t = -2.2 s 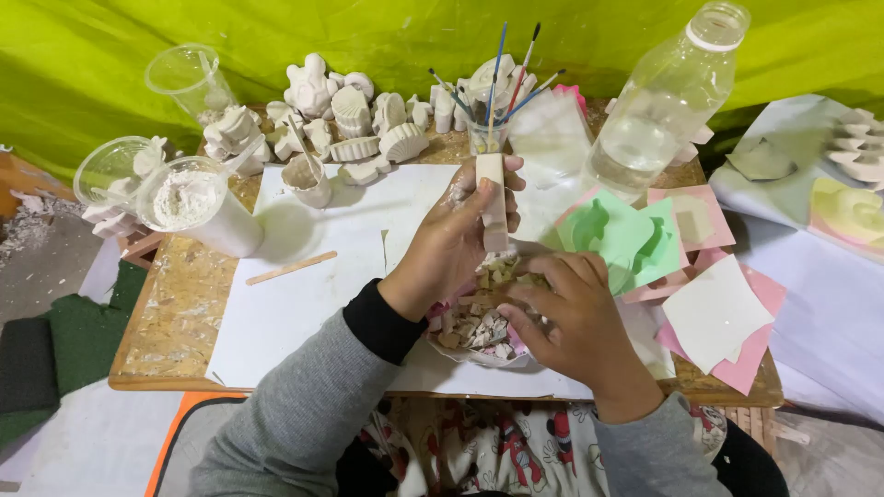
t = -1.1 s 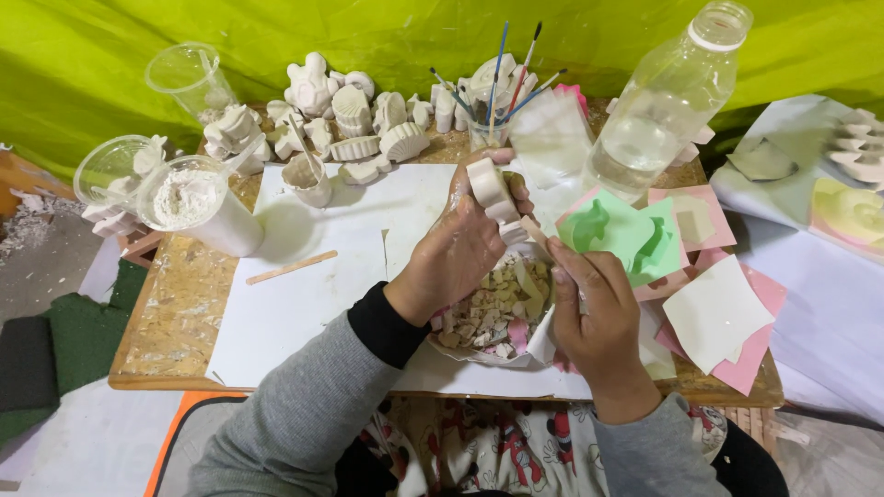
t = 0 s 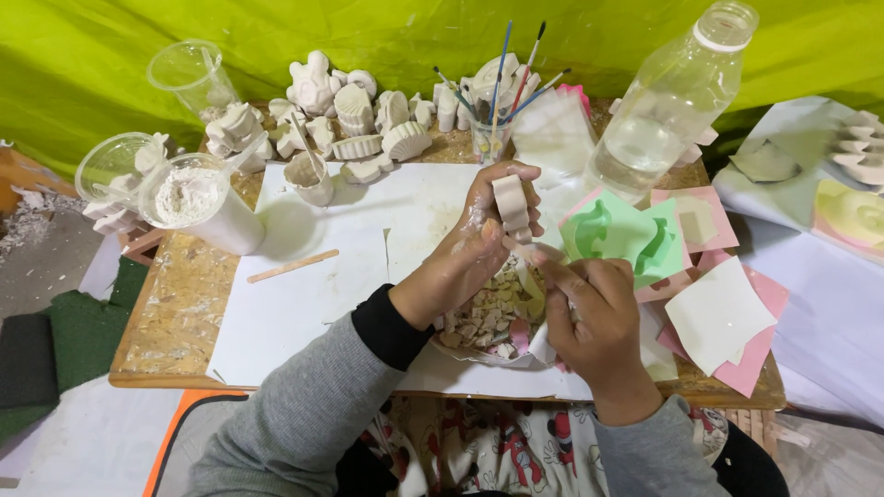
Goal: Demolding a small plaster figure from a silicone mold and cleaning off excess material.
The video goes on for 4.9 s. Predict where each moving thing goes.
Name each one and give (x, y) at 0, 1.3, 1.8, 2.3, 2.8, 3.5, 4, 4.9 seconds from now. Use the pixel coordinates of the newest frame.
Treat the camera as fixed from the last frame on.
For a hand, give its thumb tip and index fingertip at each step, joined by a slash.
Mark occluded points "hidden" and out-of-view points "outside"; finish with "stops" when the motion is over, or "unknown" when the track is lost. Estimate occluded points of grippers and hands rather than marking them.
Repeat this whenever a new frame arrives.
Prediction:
small plaster dolphin figure: (512, 207) (498, 201) (500, 210) (518, 217) (491, 225) (489, 233) (497, 226) (506, 261)
wooden popsicle stick: (533, 257) (551, 254) (548, 255) (554, 269) (578, 269) (558, 261) (558, 263) (548, 277)
left hand: (489, 228)/(529, 173) (455, 194)/(513, 175) (452, 195)/(517, 189) (497, 192)/(539, 191) (474, 181)/(512, 195) (484, 193)/(495, 205) (486, 186)/(503, 197) (507, 207)/(536, 246)
right hand: (557, 276)/(543, 264) (566, 274)/(557, 254) (567, 274)/(554, 259) (577, 280)/(562, 273) (591, 284)/(590, 270) (576, 278)/(573, 268) (571, 278)/(567, 265) (565, 290)/(553, 275)

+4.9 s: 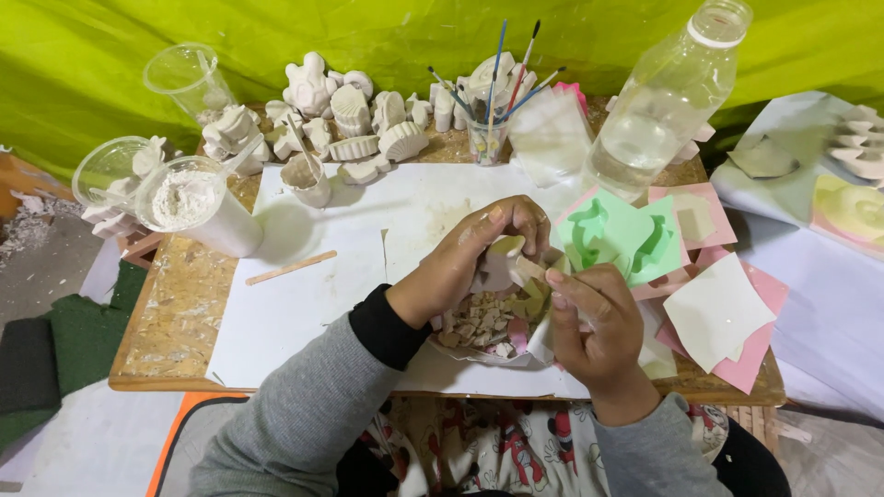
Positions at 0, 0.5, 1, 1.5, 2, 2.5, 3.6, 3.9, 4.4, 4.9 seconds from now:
small plaster dolphin figure: (503, 261) (505, 268) (503, 269) (476, 228) (437, 230) (458, 246) (535, 227) (518, 237) (521, 245) (514, 248)
wooden popsicle stick: (546, 276) (547, 273) (550, 266) (562, 252) (562, 273) (514, 295) (560, 262) (556, 250) (530, 259) (534, 249)
left hand: (503, 207)/(533, 245) (507, 211)/(538, 238) (514, 215)/(548, 224) (478, 157)/(492, 185) (426, 189)/(464, 162) (452, 210)/(496, 182) (518, 193)/(547, 201) (507, 186)/(551, 208) (496, 183)/(561, 220) (489, 181)/(555, 223)
right hand: (562, 289)/(550, 274) (567, 288)/(554, 272) (569, 283)/(558, 266) (576, 268)/(572, 245) (553, 290)/(552, 266) (483, 325)/(504, 259) (530, 266)/(564, 243) (579, 261)/(572, 242) (545, 270)/(539, 263) (550, 262)/(541, 257)

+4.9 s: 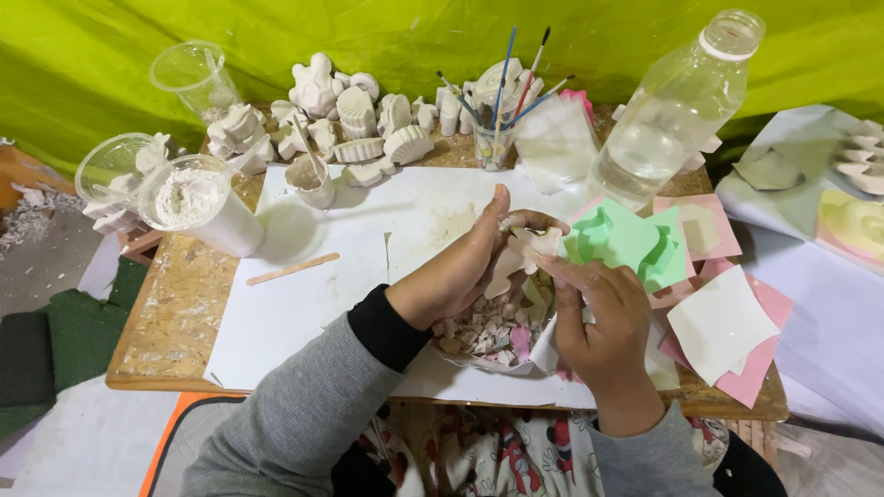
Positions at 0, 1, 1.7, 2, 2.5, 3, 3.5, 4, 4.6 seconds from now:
wooden popsicle stick: (540, 257) (529, 277) (536, 272) (536, 269) (554, 253) (554, 255) (551, 254) stops
left hand: (498, 187)/(562, 230) (482, 181)/(557, 223) (479, 179)/(551, 215) (478, 179)/(551, 214) (487, 169)/(563, 214) (489, 174)/(561, 222) (492, 174)/(560, 224) (498, 179)/(561, 227) (500, 187)/(572, 244)
right hand: (556, 270)/(547, 265) (543, 283)/(533, 276) (536, 275)/(529, 266) (536, 279)/(535, 270) (562, 266)/(563, 260) (560, 272)/(561, 263) (560, 272)/(562, 269) (558, 278)/(561, 277) (560, 279)/(559, 279)

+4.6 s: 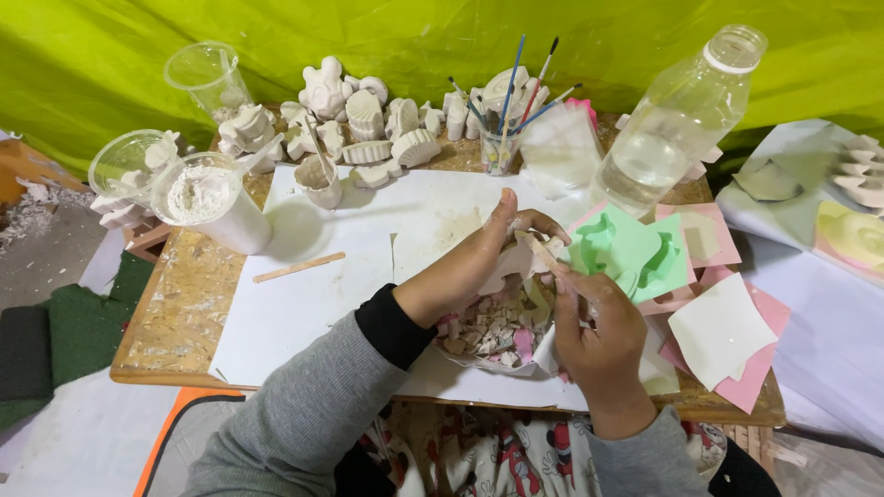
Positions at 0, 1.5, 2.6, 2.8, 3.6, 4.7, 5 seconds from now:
small plaster dolphin figure: (517, 260) (523, 258) (524, 248) (522, 242) (509, 227) (517, 237) (518, 240)
wooden popsicle stick: (554, 262) (547, 268) (517, 295) (521, 289) (511, 288) (516, 288) (529, 283)
left hand: (511, 190)/(579, 247) (488, 178)/(571, 236) (517, 188)/(562, 230) (534, 202)/(558, 226) (501, 185)/(535, 190) (516, 200)/(550, 203) (521, 202)/(558, 206)
right hand: (565, 282)/(565, 282) (553, 281)/(554, 281) (520, 305)/(525, 300) (529, 298)/(529, 295) (518, 299)/(519, 296) (525, 297)/(531, 298) (533, 292)/(537, 292)

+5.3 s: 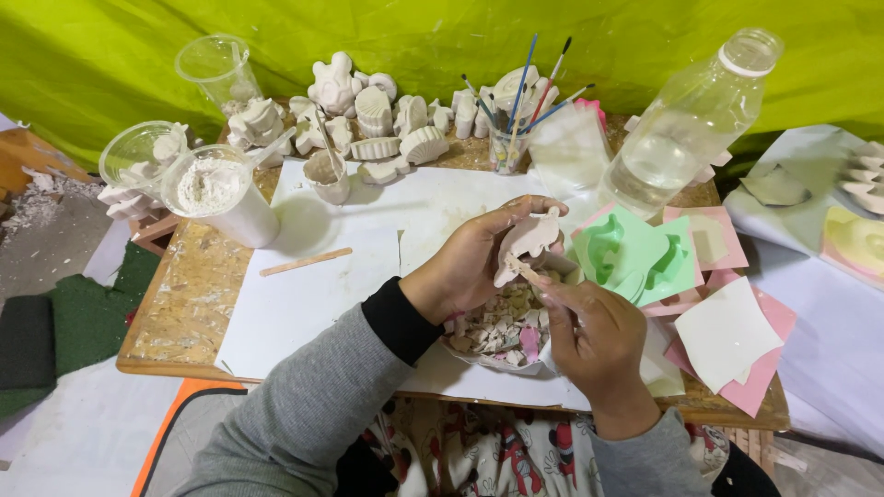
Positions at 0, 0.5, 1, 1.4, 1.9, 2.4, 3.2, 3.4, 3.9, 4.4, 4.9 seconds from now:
wooden popsicle stick: (537, 280) (538, 279) (537, 285) (548, 272) (548, 279) (538, 286) (533, 288) (539, 274) (547, 267) (555, 262) (571, 260)
left hand: (535, 201)/(569, 205) (529, 204)/(565, 208) (535, 203)/(569, 209) (533, 206)/(568, 213) (532, 208)/(566, 210) (529, 201)/(565, 207) (515, 182)/(569, 217) (504, 178)/(569, 217) (499, 186)/(568, 231) (500, 187)/(568, 237) (508, 184)/(575, 238)
right hand: (544, 291)/(545, 289) (545, 288)/(547, 285) (538, 290)/(539, 290) (556, 283)/(557, 281) (550, 284)/(554, 285) (538, 290)/(541, 290) (532, 294)/(536, 293) (547, 289)/(552, 286) (558, 282)/(562, 281) (564, 276)/(562, 273) (579, 271)/(577, 270)

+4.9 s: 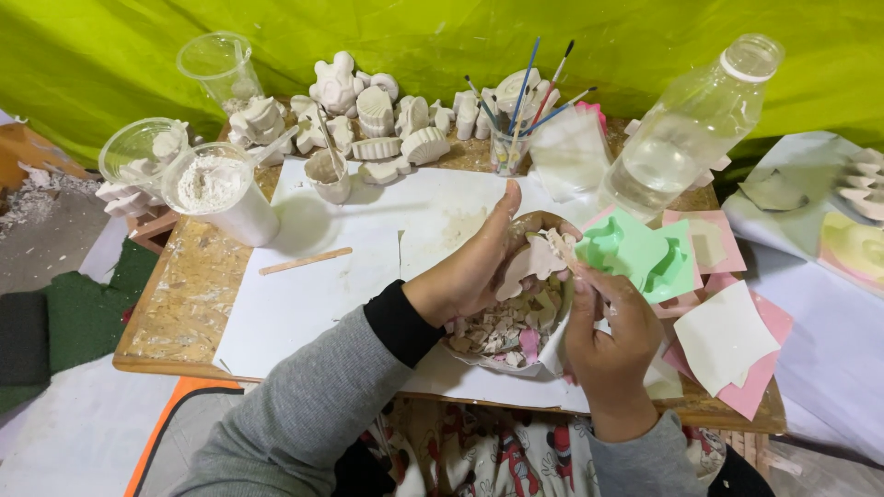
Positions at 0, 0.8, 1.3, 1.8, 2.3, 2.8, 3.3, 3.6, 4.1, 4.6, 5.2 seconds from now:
small plaster dolphin figure: (533, 260) (533, 225) (523, 216) (509, 205) (513, 213) (533, 244) (540, 260) (534, 251) stops
wooden popsicle stick: (573, 262) (581, 287) (584, 289) (587, 278) (608, 274) (593, 277) (592, 293) (584, 282) (564, 284) (576, 283) (578, 285)
left hand: (512, 186)/(577, 241) (564, 249)/(551, 185) (558, 255)/(551, 165) (545, 229)/(538, 165) (554, 232)/(548, 187) (558, 265)/(570, 217) (548, 231)/(573, 247) (553, 232)/(570, 237) (567, 286)/(566, 228) (569, 299)/(567, 228) (568, 293)/(567, 232)
right hand: (581, 273)/(580, 273) (568, 282)/(576, 276) (580, 280)/(581, 279) (577, 280)/(589, 267) (608, 276)/(610, 262) (591, 285)/(601, 272) (573, 278)/(578, 277) (586, 283)/(587, 276) (572, 295)/(578, 297) (579, 290)/(579, 284) (581, 287)/(578, 281)

